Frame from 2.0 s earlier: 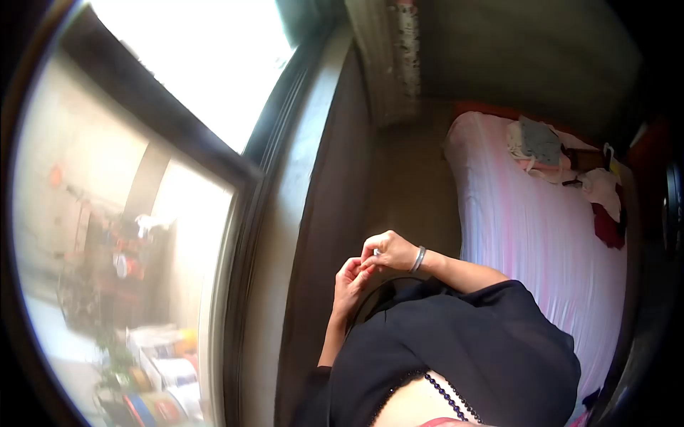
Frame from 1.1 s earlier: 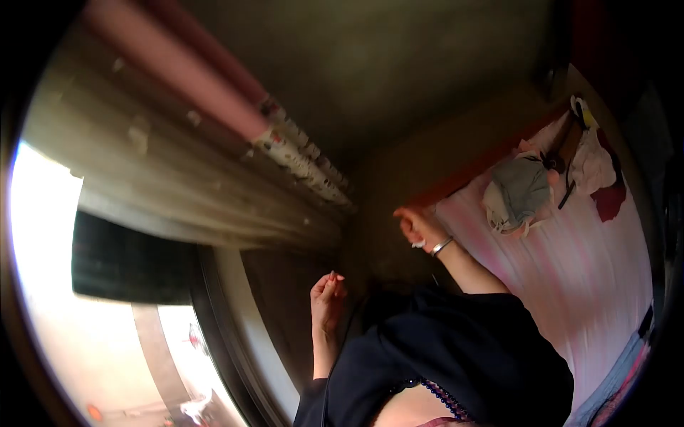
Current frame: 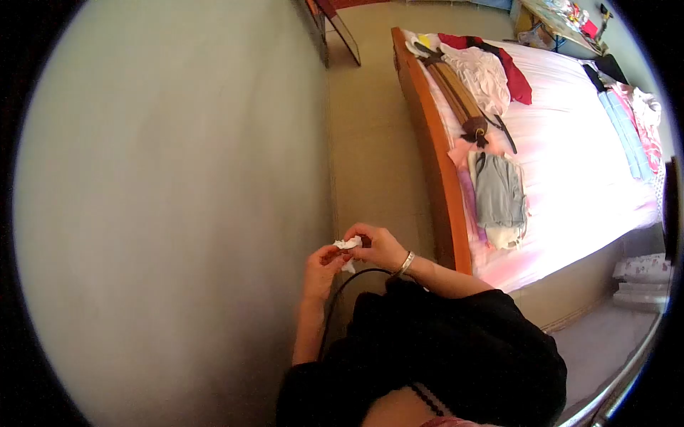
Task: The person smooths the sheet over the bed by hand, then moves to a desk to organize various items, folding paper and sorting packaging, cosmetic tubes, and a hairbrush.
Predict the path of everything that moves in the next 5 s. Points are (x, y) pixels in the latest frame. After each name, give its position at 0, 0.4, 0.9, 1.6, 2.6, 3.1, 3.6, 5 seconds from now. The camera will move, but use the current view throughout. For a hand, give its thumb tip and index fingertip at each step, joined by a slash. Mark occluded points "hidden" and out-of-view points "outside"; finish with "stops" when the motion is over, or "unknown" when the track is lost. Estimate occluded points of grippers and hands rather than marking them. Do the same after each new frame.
crumpled white tissue: (348, 248) (325, 129) (407, 40) outside outside outside outside (549, 4)
left hand: (346, 257)/(345, 248) (315, 141)/(315, 140) (336, 34)/(341, 36) outside outside outside outside outside
right hand: (351, 248)/(352, 241) (329, 120)/(334, 122) (406, 37)/(408, 38) outside outside outside outside (548, 5)/(549, 7)

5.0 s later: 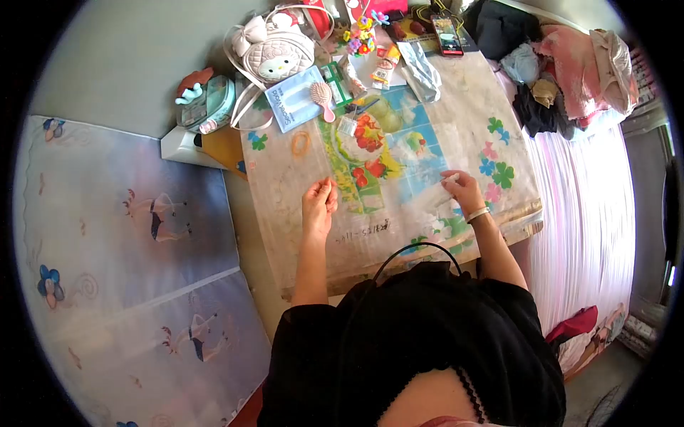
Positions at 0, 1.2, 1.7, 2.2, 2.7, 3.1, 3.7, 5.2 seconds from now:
crumpled white tissue: (449, 181) (442, 144) (449, 170) stops
silver foil pouch: (420, 72) (420, 72) (418, 64) (377, 148) stops
white paper napkin: hidden hidden (431, 67) (422, 72) (448, 144) stops
yellow snack wrapper: (386, 66) (386, 66) (386, 66) (386, 66) (386, 66) (391, 53) (339, 68) (370, 71)
white and brown snack wrapper: (354, 78) (354, 78) (354, 78) (354, 78) (354, 78) (354, 78) (348, 64) (385, 66)
left hand: (331, 183)/(336, 185) (380, 144)/(379, 141) (378, 142)/(378, 140) (383, 150)/(373, 139) stops
right hand: (445, 184)/(442, 175) (447, 133)/(442, 130) (420, 89)/(423, 85) (417, 93)/(422, 87) (417, 94)/(423, 95) (378, 66)/(393, 62) (350, 84)/(358, 75) (375, 87)/(391, 80)

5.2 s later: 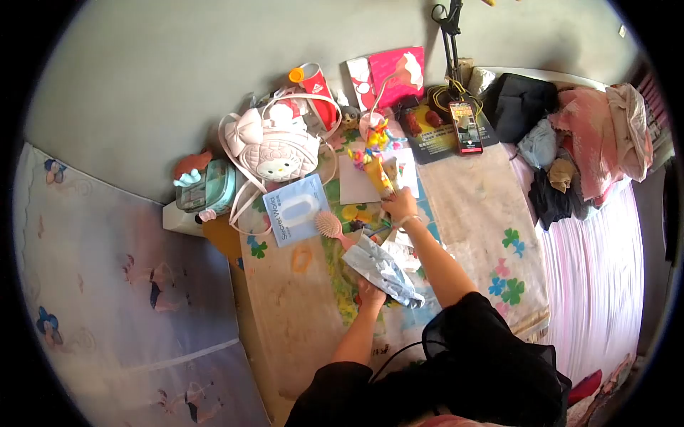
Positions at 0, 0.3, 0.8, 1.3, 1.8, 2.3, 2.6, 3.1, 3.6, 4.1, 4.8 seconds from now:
yellow snack wrapper: (379, 178) (401, 188) (413, 252) stops
green and white packet: hidden (406, 219) (423, 253) stops
white and brown snack wrapper: (397, 174) (417, 185) (434, 211) stops
colorful flower headband: (375, 142) (393, 157) (387, 157) (380, 143) (391, 165) (389, 172) (382, 168) (387, 172) stops
right hand: (384, 203)/(402, 193) (411, 219)/(421, 205) (405, 148)/(404, 140) (388, 149)/(389, 146) (390, 161)/(390, 151) (409, 169)/(394, 158) (404, 194)/(394, 156) (454, 124)/(457, 107) (469, 120)/(474, 98) (468, 122)/(480, 99) (465, 121)/(467, 101)

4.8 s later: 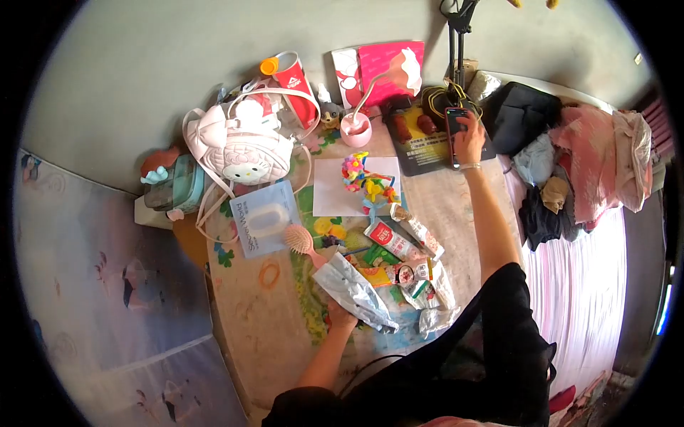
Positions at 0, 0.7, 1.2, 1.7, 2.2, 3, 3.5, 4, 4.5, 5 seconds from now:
colorful flower headband: (368, 181) (365, 174) (362, 142) (349, 114) (350, 115) (325, 138) (329, 118) (320, 124) (319, 120) (354, 135)
right hand: (464, 133)/(469, 111) (360, 185)/(349, 166) (358, 144)/(363, 122) (354, 110)/(359, 94) (354, 105)/(361, 95) (338, 154)/(348, 117) (342, 131)/(355, 119) (347, 135)/(352, 118) (350, 142)/(352, 117) (316, 123)/(310, 108)

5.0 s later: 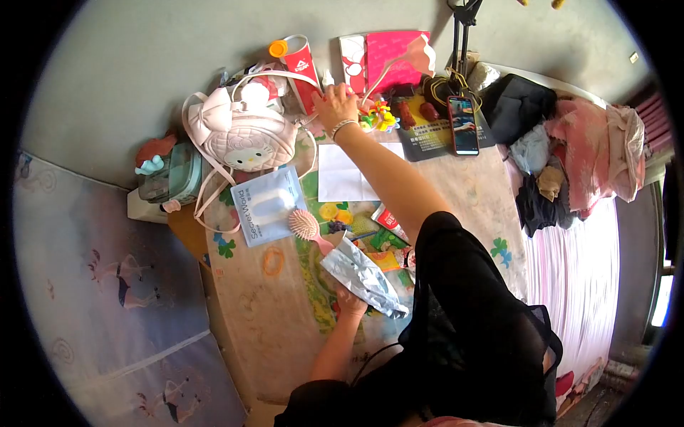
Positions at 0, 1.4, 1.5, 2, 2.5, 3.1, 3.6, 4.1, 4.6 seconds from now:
colorful flower headband: (374, 115) (336, 143) (358, 159) (358, 159) (358, 159) (358, 159) (386, 152) (458, 198) (474, 264)
pink flower-shaped gooseneck lamp: (363, 104) (364, 117) (365, 121) (371, 120) (360, 110) stops
right hand: (323, 107)/(317, 92) (354, 139)/(351, 108) (363, 145)/(371, 115) (426, 145)/(426, 139) (363, 58)/(367, 63) (360, 128)/(358, 123) (369, 157)/(376, 140) (439, 183)/(431, 178) (427, 237)/(422, 218)

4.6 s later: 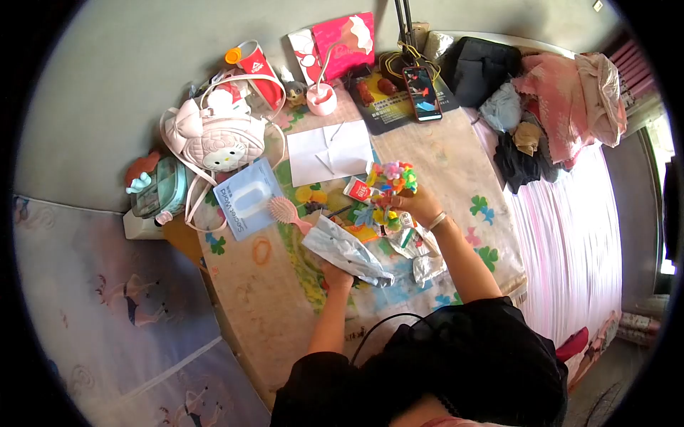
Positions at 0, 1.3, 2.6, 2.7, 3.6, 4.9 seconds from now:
silver foil pouch: (345, 251) (339, 246) (365, 203) (365, 214) stops
colorful flower headband: (389, 192) (361, 302) (390, 174) (417, 163) (329, 165) (291, 91)
left hand: (353, 255)/(339, 242) (339, 252)/(337, 244) (345, 249)/(343, 245) stops
right hand: (390, 198)/(386, 183) (379, 302)/(365, 277) (414, 180)/(421, 166) (430, 174)/(438, 161) (348, 172)/(362, 140) (327, 85)/(334, 65)

